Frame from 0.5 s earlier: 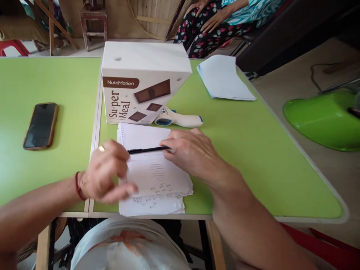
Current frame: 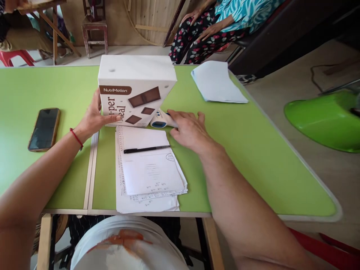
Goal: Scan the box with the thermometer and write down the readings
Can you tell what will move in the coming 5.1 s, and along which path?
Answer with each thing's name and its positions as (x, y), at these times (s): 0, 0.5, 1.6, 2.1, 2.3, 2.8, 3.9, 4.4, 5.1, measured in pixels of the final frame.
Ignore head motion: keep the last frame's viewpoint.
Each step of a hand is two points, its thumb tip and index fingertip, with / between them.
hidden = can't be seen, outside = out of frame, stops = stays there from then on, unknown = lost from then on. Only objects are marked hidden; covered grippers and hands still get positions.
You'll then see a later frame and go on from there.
black pen: (147, 149) (147, 149) (147, 149) (147, 149) (147, 149) (147, 149) (147, 149) (147, 149) (192, 136)
white NutriMotion Super Meal box: (135, 92) (127, 64) (135, 127) (136, 127) (136, 127) (130, 118) (126, 88) (128, 92) (128, 92)
white and blue infrared thermometer: (165, 119) (272, 87) (163, 156) (162, 156) (162, 157) (168, 147) (162, 120) (158, 125) (158, 125)
left hand: (121, 121)/(112, 93) (116, 104)/(105, 85) (123, 146)/(114, 129) (124, 148)/(114, 131) (124, 147)/(115, 131) (113, 141)/(111, 125) (116, 113)/(112, 93) unknown
right hand: (172, 128)/(166, 112) (186, 122)/(199, 98) (134, 188)/(148, 180) (134, 187)/(144, 177) (134, 187)/(146, 179) (141, 178)/(146, 173) (165, 128)/(159, 117) (166, 133)/(161, 135) (148, 140)/(150, 140)

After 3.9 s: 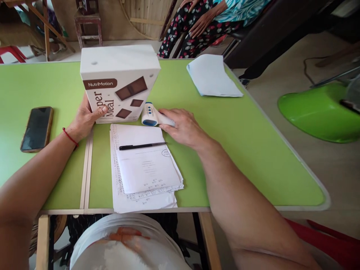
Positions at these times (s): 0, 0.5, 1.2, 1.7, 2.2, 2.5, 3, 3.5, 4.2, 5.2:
black pen: (143, 146) (143, 146) (186, 132) (153, 156) (150, 156) (150, 156) (151, 155) (151, 155) (151, 156) (154, 154)
white and blue infrared thermometer: (157, 117) (152, 122) stops
right hand: (161, 125)/(154, 113) (161, 130)/(156, 132) (142, 138)/(145, 138) (125, 152)/(130, 156) (122, 152)/(127, 156) (122, 152)/(127, 156) (124, 151)/(128, 156) (125, 151)/(130, 157) (126, 152)/(130, 156) (128, 150)/(132, 154)

